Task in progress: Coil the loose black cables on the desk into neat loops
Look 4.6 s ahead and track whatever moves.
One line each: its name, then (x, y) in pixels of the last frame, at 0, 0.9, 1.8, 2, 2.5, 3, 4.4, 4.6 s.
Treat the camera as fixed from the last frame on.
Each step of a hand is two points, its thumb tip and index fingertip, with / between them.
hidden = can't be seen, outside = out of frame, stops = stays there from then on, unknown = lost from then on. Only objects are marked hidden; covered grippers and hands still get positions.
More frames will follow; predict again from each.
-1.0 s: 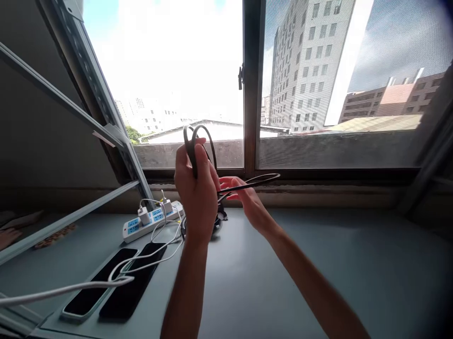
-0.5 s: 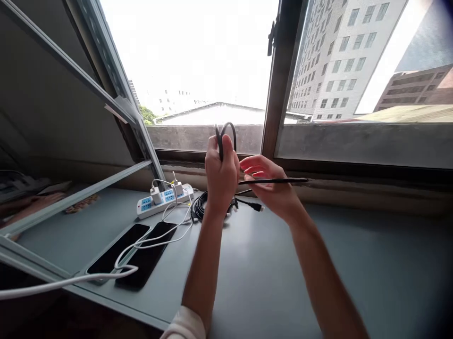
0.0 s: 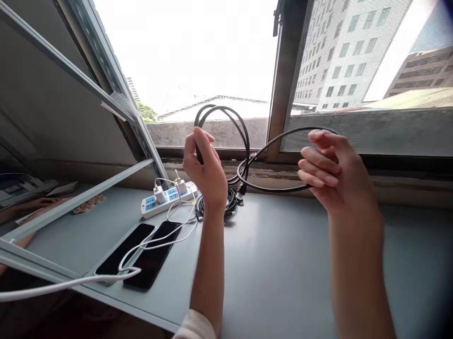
black HDMI cable: (249, 158) (311, 177) (348, 167) (334, 170) (291, 177) (235, 172) (322, 210) (335, 254)
left hand: (196, 131)/(214, 151) (198, 132)/(197, 151) (271, 135)/(275, 157) (276, 135)/(277, 157) (297, 137)/(281, 181) (245, 146)/(270, 158) (328, 153)/(304, 201) (331, 170)/(309, 217)
right hand: (312, 134)/(316, 141) outside/(451, 112) unknown

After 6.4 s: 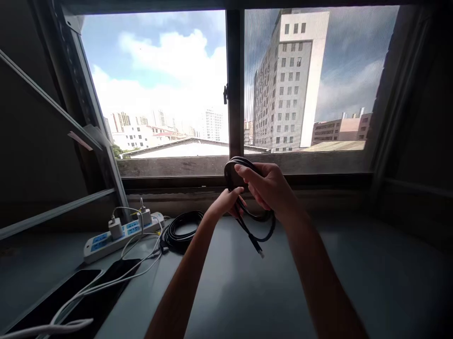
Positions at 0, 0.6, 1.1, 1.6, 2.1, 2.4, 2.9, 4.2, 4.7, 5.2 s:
black HDMI cable: (250, 200) (255, 192) (270, 173) (238, 169) (242, 178) (243, 183) (235, 178) (248, 201) (251, 205) (247, 202)
left hand: (245, 189)/(246, 205) (256, 193)/(256, 222) (268, 192)/(277, 202) (221, 159)/(219, 167) (225, 161)/(224, 168) (235, 165)/(223, 178) (223, 162)/(204, 182) (233, 172)/(214, 186) (245, 180)/(223, 188) (235, 180)/(211, 190)
right hand: (234, 168)/(247, 188) (248, 161)/(258, 186) (282, 147)/(296, 184) (251, 156)/(260, 173) (267, 143)/(249, 146) (262, 148)/(251, 158) (248, 167)/(251, 173) (257, 156)/(233, 161) (252, 172)/(247, 187) (245, 170)/(238, 172)

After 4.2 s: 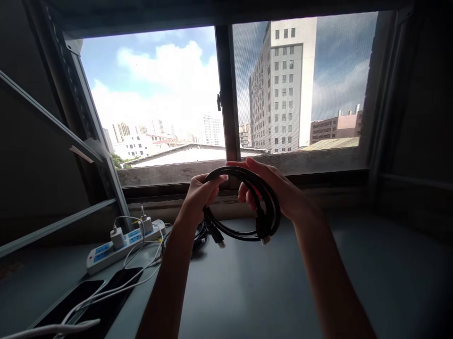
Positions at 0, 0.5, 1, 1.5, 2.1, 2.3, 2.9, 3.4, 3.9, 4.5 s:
black HDMI cable: (241, 203) (245, 208) (241, 204) (254, 206) (250, 205) (245, 202) (240, 199) (239, 204) (244, 219) (240, 235)
left hand: (227, 177)/(209, 191) (239, 184)/(218, 192) (229, 184)/(207, 195) (244, 186)/(221, 198) (241, 183)/(219, 195) (233, 177)/(217, 189) (229, 172)/(216, 187) (230, 175)/(214, 189) (235, 215)/(233, 210) (230, 227)/(226, 224)
right hand: (244, 161)/(225, 167) (242, 176)/(240, 190) (237, 174)/(232, 177) (247, 172)/(247, 184) (246, 170)/(246, 179) (239, 175)/(239, 163) (252, 174)/(238, 160) (244, 180)/(238, 168) (249, 208)/(249, 206) (243, 216)/(245, 215)

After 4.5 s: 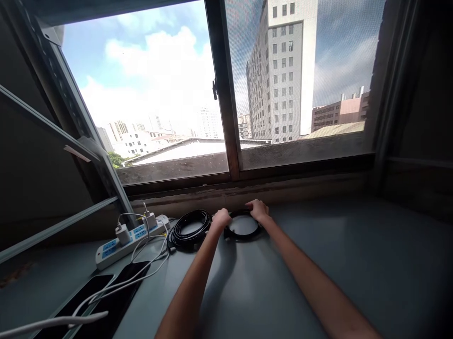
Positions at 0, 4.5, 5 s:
left hand: (233, 218)/(229, 216) (200, 193)/(199, 199) (205, 194)/(198, 195)
right hand: (246, 208)/(247, 206) (218, 214)/(217, 213) (209, 206)/(209, 210)

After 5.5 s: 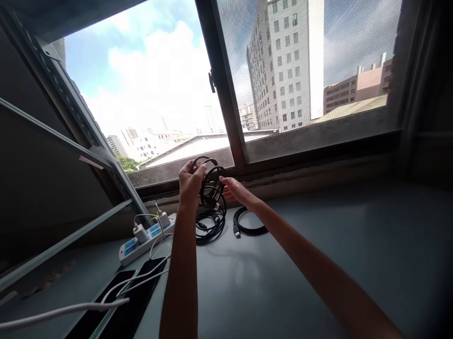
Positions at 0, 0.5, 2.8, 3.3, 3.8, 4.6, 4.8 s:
black HDMI cable: (211, 183) (242, 188) (264, 173) (264, 173) (262, 174) (261, 177) (260, 181)
large coil of black cable: (207, 225) (200, 219) hidden (204, 226) stops
left hand: (208, 166)/(199, 171) (262, 195)/(257, 192) unknown
right hand: (218, 178)/(220, 180) (237, 165)/(235, 178) (269, 153)/(259, 143) (267, 154)/(257, 144) (266, 154)/(255, 144) (263, 157)/(252, 149) (257, 161)/(248, 154)

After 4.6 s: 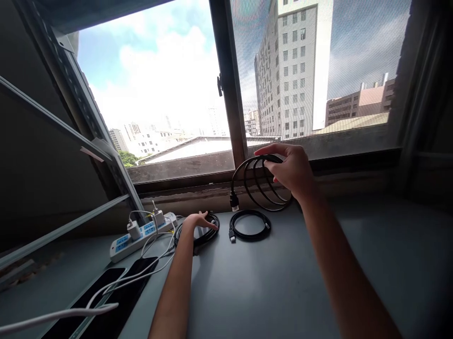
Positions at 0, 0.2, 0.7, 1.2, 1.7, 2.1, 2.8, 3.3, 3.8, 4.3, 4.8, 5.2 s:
black HDMI cable: (262, 183) (261, 187) (261, 195) (257, 191) (263, 193) (254, 200) (267, 217) (239, 188) (213, 169) (216, 163) (231, 162) (245, 186)
left hand: (217, 230)/(208, 213) (217, 217)/(209, 205) (248, 169)/(243, 187) (216, 158)/(208, 185) (244, 162)/(244, 191) (234, 169)/(239, 183) (257, 174)/(260, 178) (227, 162)/(232, 162) (191, 158)/(197, 152) (186, 158)/(195, 152) (174, 154)/(193, 161) (179, 160)/(197, 177)
right hand: (265, 164)/(255, 154) (259, 166)/(251, 159) (244, 178)/(240, 157) (261, 153)/(255, 146) (259, 161)/(249, 144) (253, 155)/(239, 145) (244, 192)/(226, 172) (251, 159)/(257, 140) (256, 149)/(257, 140) (255, 139)/(246, 143) (316, 114)/(291, 115) (303, 135)/(293, 130)

